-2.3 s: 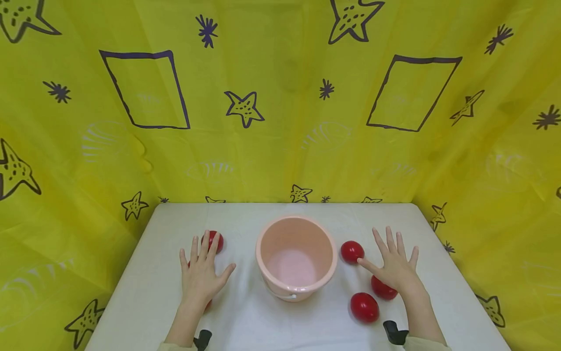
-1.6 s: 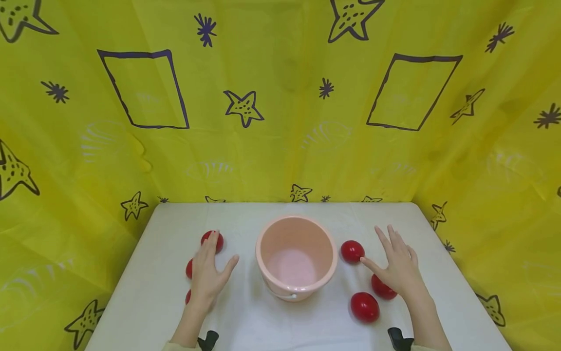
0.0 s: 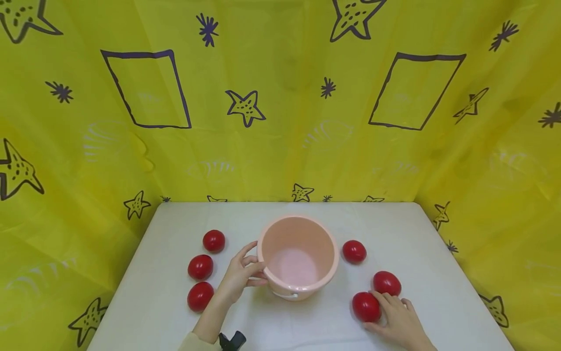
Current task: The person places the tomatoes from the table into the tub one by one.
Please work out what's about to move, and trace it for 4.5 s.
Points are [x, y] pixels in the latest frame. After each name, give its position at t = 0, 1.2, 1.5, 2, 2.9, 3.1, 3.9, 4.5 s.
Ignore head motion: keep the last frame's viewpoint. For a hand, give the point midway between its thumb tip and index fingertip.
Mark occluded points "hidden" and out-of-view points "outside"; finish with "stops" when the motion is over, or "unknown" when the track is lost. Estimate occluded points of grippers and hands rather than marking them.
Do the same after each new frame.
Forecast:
red tomato: [366, 307] [357, 244] [330, 235] [292, 240] [279, 252] [279, 254] [284, 255] [285, 254]
right hand: [371, 312] [363, 249] [337, 238] [297, 243] [284, 254] [284, 256] [287, 256] [293, 232]

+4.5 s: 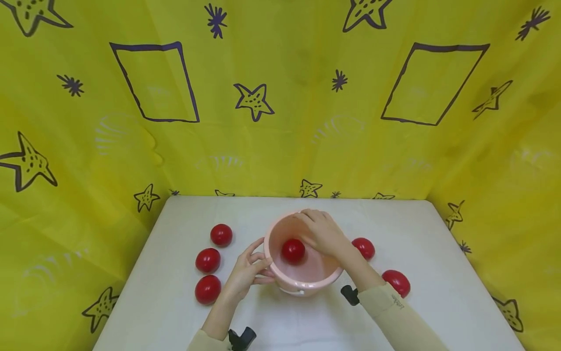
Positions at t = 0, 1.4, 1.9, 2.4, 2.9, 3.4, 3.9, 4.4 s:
red tomato: [396, 284] [395, 284] [394, 284] [382, 245] [337, 224] [301, 236] [288, 252] [289, 268]
right hand: [301, 229] [400, 289] [400, 289] [388, 248] [344, 228] [306, 239] [291, 255] [292, 274]

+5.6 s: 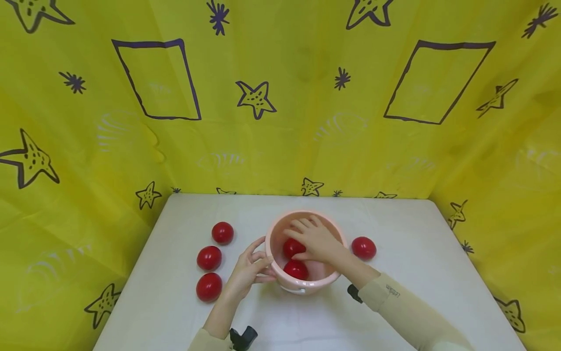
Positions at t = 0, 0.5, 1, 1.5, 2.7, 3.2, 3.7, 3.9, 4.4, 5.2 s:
red tomato: [364, 248] [364, 248] [364, 248] [363, 248] [361, 223] [338, 221] [309, 241] [304, 247] [307, 256] [315, 258]
right hand: [293, 247] [365, 216] [379, 245] [368, 249] [366, 225] [343, 224] [313, 243] [309, 250] [312, 258] [318, 257]

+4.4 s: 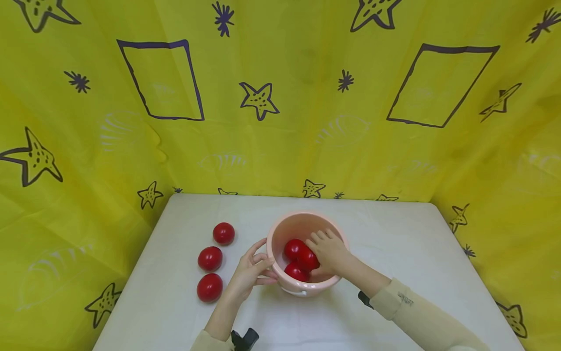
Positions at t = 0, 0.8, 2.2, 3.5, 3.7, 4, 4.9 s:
red tomato: [309, 257] [316, 260] [319, 267] stops
left hand: [274, 249] [274, 249] [274, 249] [231, 261] [223, 270] [218, 277] [214, 288]
right hand: [313, 260] [320, 258] [351, 247] stops

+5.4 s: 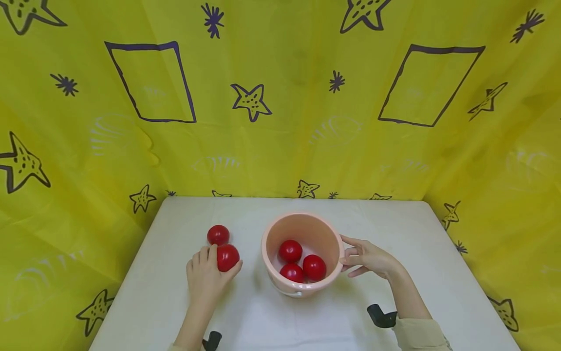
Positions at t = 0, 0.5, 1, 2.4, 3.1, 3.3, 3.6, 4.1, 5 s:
red tomato: [226, 257] [281, 230] [310, 238] [310, 244] stops
red tomato: [205, 261] [205, 261] [205, 261] [205, 261] [205, 261] [205, 261] [205, 261] [206, 260] [242, 231]
left hand: [232, 257] [288, 230] [318, 239] [322, 234] [233, 240] [213, 255] [207, 266] [208, 263] [247, 232]

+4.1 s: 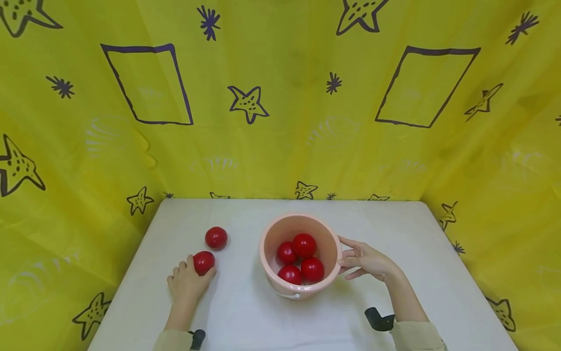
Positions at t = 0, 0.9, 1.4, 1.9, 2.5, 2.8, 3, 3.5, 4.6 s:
red tomato: [203, 262] [239, 233] [281, 245] [295, 258] [293, 264] [288, 263] [289, 261] [280, 258] [280, 258]
left hand: [205, 265] [245, 234] [288, 244] [301, 260] [299, 266] [293, 260] [296, 258] [266, 213] [220, 239]

